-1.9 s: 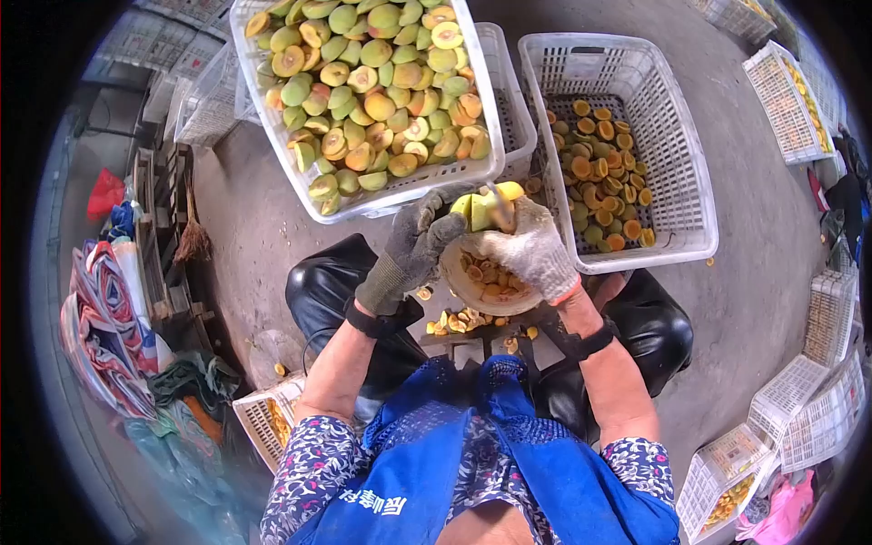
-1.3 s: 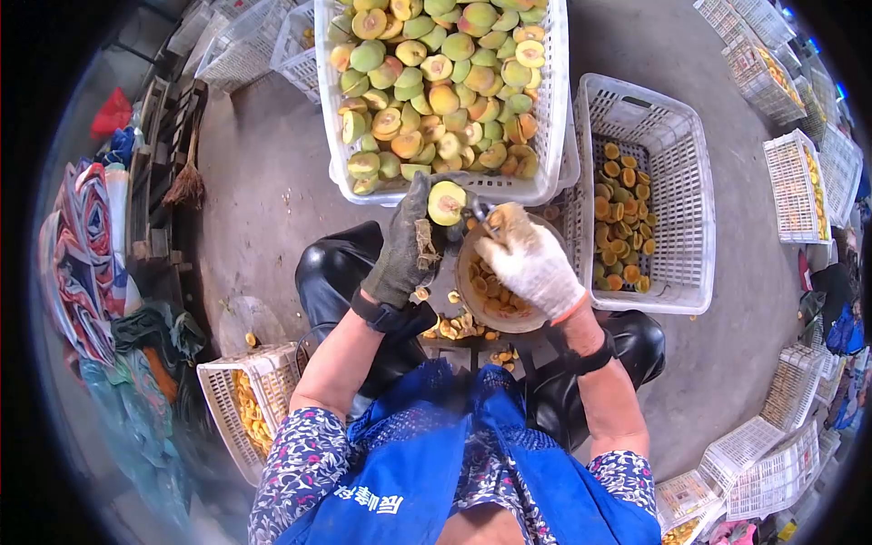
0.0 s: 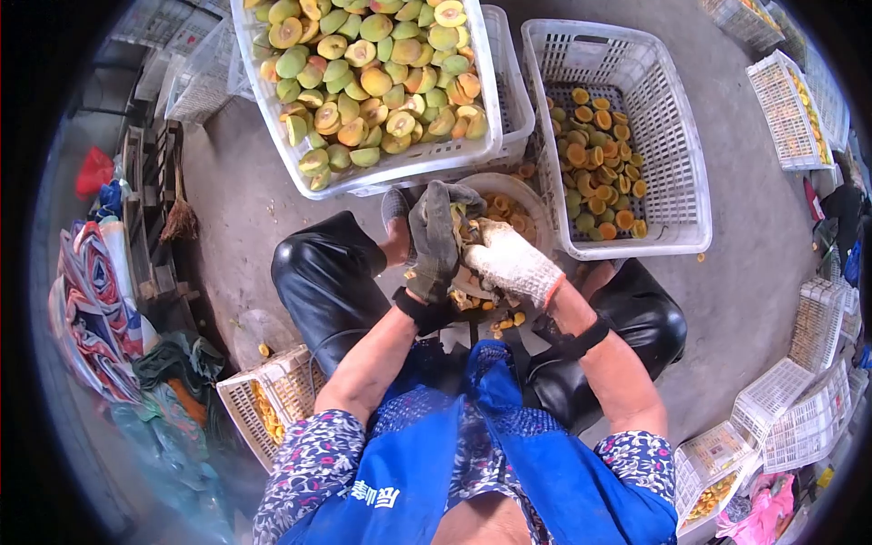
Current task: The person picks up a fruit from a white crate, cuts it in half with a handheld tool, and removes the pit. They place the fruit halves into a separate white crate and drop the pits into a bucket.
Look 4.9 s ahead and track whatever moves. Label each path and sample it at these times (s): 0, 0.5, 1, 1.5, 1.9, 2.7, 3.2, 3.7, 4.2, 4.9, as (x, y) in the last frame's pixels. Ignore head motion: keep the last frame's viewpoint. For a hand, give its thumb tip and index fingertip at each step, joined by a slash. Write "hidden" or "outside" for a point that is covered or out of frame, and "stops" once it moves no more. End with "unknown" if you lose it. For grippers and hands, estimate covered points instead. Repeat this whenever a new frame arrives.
metal pitting tool: (471, 229) (472, 240) (479, 257) (481, 196) (491, 184) (496, 206) (491, 210) (483, 206) (482, 209) (487, 224)
peach half: (461, 218) (467, 227) (498, 134) hidden hidden hidden hidden hidden hidden hidden
peach half: hidden hidden hidden hidden (475, 164) (491, 184) (486, 193) (475, 190) (490, 193) (487, 212)
left hand: (438, 190)/(469, 194) (465, 185)/(478, 217) (426, 87)/(451, 104) (423, 130)/(410, 114) (477, 176)/(473, 147) (486, 188)/(493, 170) (479, 182)/(491, 173) (488, 191)/(474, 173) (511, 197)/(493, 182) (474, 182)/(495, 190)
right hand: (469, 253)/(466, 246) (471, 272)/(470, 254) (488, 270)/(494, 264) (489, 236)/(490, 224) (497, 219)/(498, 203) (490, 218)/(481, 216) (487, 227)/(479, 224) (488, 233)/(502, 198) (483, 240)/(486, 219) (485, 240)/(479, 242)

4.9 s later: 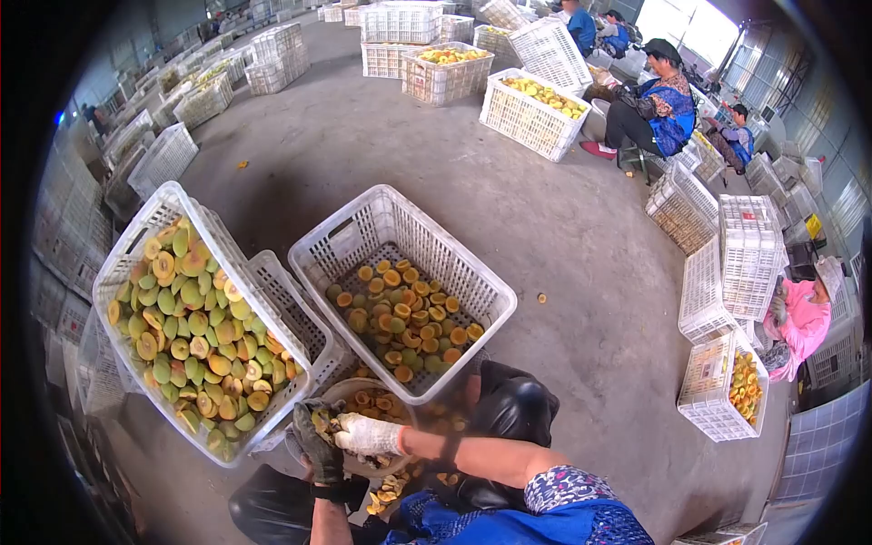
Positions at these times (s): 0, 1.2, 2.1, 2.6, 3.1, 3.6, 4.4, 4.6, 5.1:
metal pitting tool: (334, 428) (323, 452) (336, 421) (342, 407) (322, 404) (335, 421) (358, 457) (356, 448) (348, 432)
peach half: (323, 422) (314, 440) hidden hidden hidden hidden hidden hidden hidden
peach half: hidden hidden hidden (277, 392) (306, 403) (316, 409) (303, 428) (295, 362) hidden
left hand: (302, 410)/(319, 405) (291, 422)/(311, 424) (257, 395)/(251, 383) (277, 398)/(274, 382) (314, 416)/(300, 386) (294, 402)/(318, 394) (280, 408)/(307, 409) (256, 373)/(265, 360) (249, 420)/(246, 411)
right hand: (338, 439)/(340, 441) (338, 473)/(333, 473) (345, 461)/(348, 459) (358, 426)/(355, 423) (343, 424)/(339, 417) (350, 433)/(343, 427) (373, 467)/(371, 459) (365, 450)/(366, 441) (360, 444)/(354, 437)

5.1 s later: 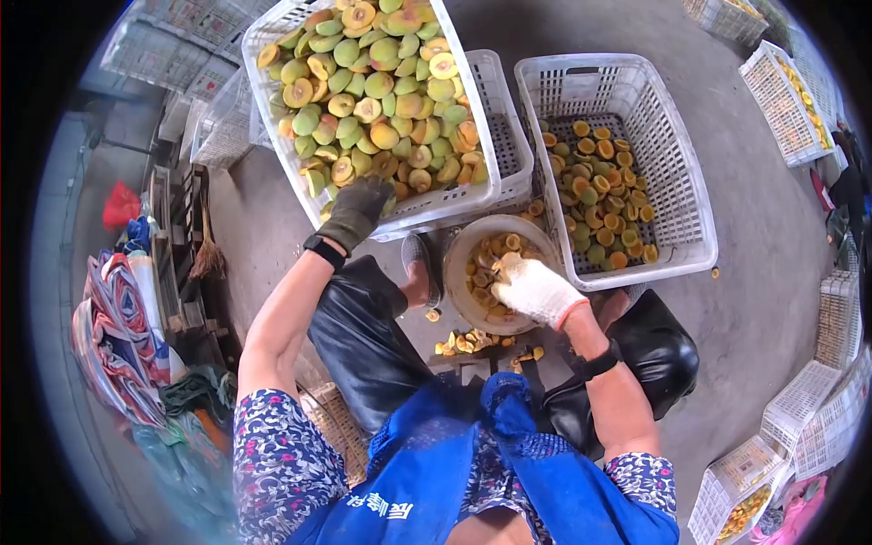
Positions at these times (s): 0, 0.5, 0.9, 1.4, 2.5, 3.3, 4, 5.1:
metal pitting tool: (496, 270) (484, 221) (483, 230) (488, 238) (493, 296) (490, 226) (505, 222) (482, 260)
peach half: hidden hidden hidden hidden hidden (445, 188) (496, 211) (478, 245)
left hand: (386, 201)/(387, 191) (457, 218)/(466, 192) (456, 205)/(470, 187) (474, 230)/(473, 209) (440, 189)/(470, 197) (446, 187)/(446, 177) (486, 227)/(481, 205) (473, 208)/(493, 236)
right hand: (502, 291)/(497, 278) (486, 261)/(487, 239) (492, 272)/(489, 256) (483, 262)/(482, 250) (498, 309)/(504, 305) (487, 268)/(484, 252) (499, 255)/(506, 232) (480, 283)/(487, 290)

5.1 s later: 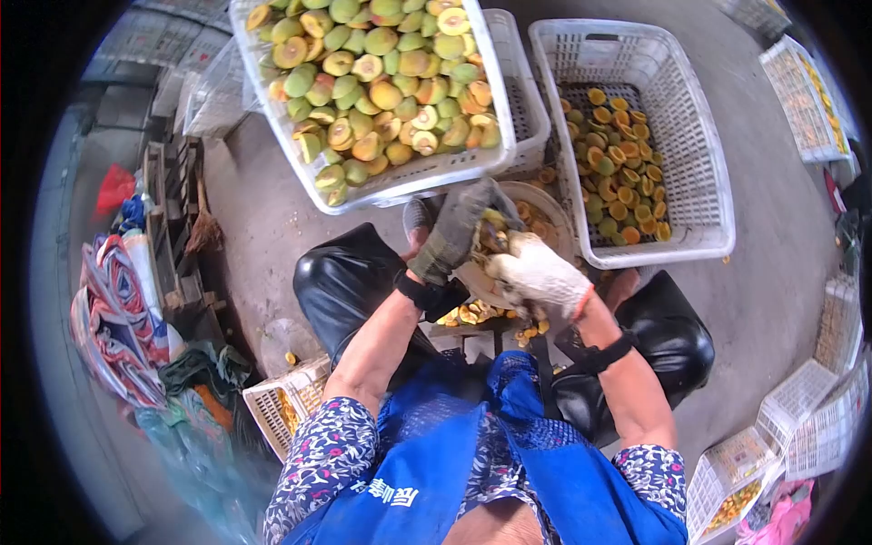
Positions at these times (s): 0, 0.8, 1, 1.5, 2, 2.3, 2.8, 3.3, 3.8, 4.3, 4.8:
metal pitting tool: (496, 240) (490, 252) (489, 252) (509, 199) (526, 190) (525, 206) (503, 230) (481, 263) (491, 277) (497, 216) (509, 192)
peach half: (492, 223) (582, 147) hidden hidden hidden hidden hidden hidden hidden hidden hidden
peach half: hidden hidden hidden (456, 149) (509, 172) (519, 184) (501, 208) (490, 240) (513, 127) hidden hidden
peach half: hidden hidden hidden hidden hidden hidden hidden hidden hidden (424, 124) (496, 176)
left hand: (488, 182)/(509, 213) (404, 142)/(426, 118) (374, 149)/(383, 137) (455, 149)/(460, 134) (509, 197)/(496, 165) (515, 212)/(503, 169) (491, 182)/(509, 197) (499, 216)/(503, 234) (440, 103)/(471, 95) (421, 143)/(421, 118) (490, 192)/(490, 150)
right hand: (494, 266)/(500, 273) (506, 285)/(505, 271) (501, 282)/(503, 269) (506, 241)/(506, 227) (521, 225)/(530, 199) (523, 240)/(524, 228) (497, 254)/(494, 254) (477, 282)/(475, 284) (498, 299)/(505, 288) (505, 258)/(501, 241) (505, 242)/(503, 223)

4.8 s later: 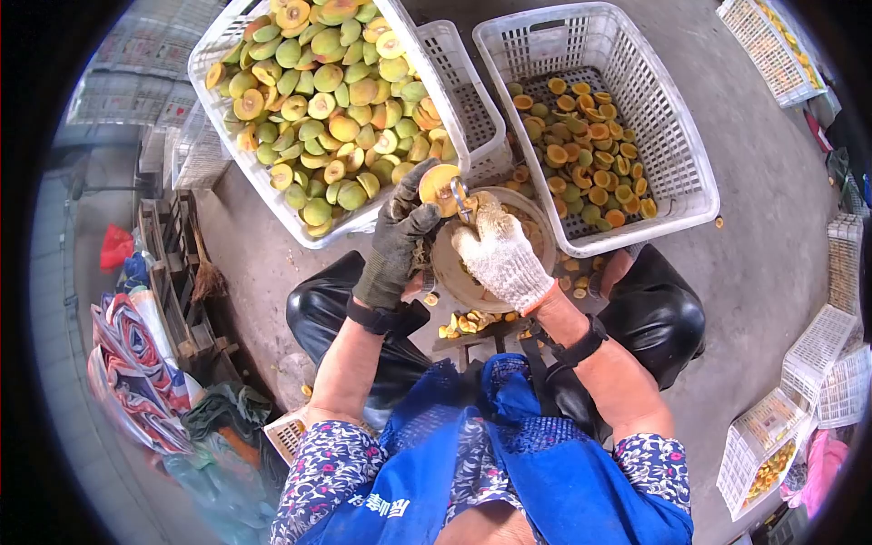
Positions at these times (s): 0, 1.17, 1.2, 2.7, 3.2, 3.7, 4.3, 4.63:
metal pitting tool: (462, 200) (469, 227) (466, 228) hidden (468, 200) (459, 228) (450, 279) (481, 253)
peach half: (441, 188) (458, 216) (456, 216) hidden hidden hidden hidden hidden
peach half: hidden hidden hidden (397, 167) (452, 190) (453, 211) (430, 236) (571, 129)
left hand: (433, 205)/(435, 164) (460, 225)/(449, 183) (464, 223)/(450, 181) (386, 155)/(399, 157) (426, 188)/(447, 165) (422, 188)/(450, 187) (412, 207)/(443, 216) (408, 162)/(396, 136)
right hand: (466, 249)/(462, 231) (476, 263)/(477, 256) (473, 260)/(474, 255) (507, 277)/(513, 273) (475, 248)/(470, 225) (468, 268)/(464, 247) (472, 308)/(476, 302) (488, 270)/(491, 264)

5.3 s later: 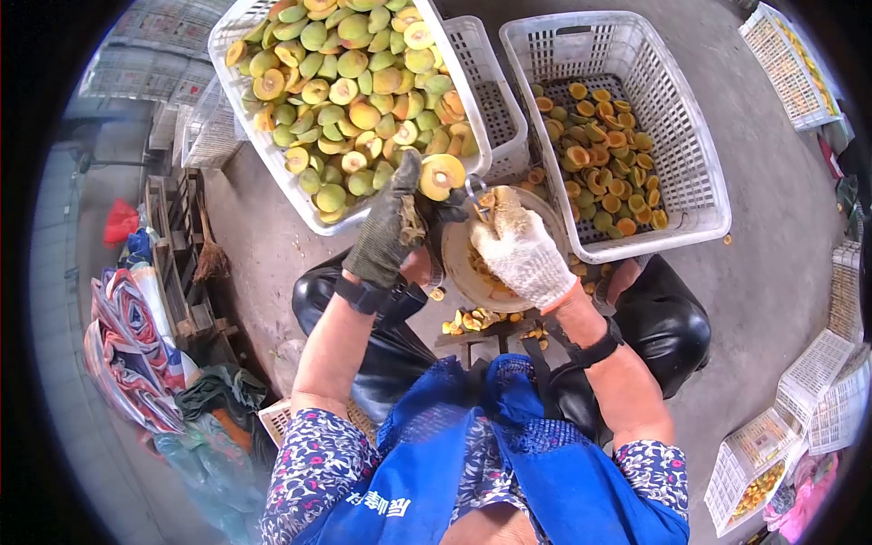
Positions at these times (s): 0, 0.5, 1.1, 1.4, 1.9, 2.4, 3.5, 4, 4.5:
metal pitting tool: (478, 195) (485, 211) (490, 238) (480, 258) (507, 246) (498, 200) (492, 221) (487, 233) (481, 258)
peach half: (441, 177) (479, 202) (479, 226) (481, 240) (565, 114) hidden hidden hidden hidden
peach half: hidden hidden hidden hidden hidden (429, 172) (488, 205) (482, 218) (484, 238)
left hand: (406, 154)/(444, 158) (453, 181)/(474, 183) (453, 192)/(493, 201) (467, 194)/(498, 224) (460, 123)/(448, 106) (419, 169)/(428, 152) (474, 187)/(494, 188) (462, 176)/(498, 199) (499, 214)/(501, 237)
right hand: (489, 246)/(483, 222) (493, 247)/(496, 221) (493, 258)/(495, 254) (486, 288)/(483, 277) (516, 261)/(519, 253) (499, 231)/(500, 231) (501, 263)/(499, 249) (488, 263)/(493, 260) (476, 292)/(478, 273)

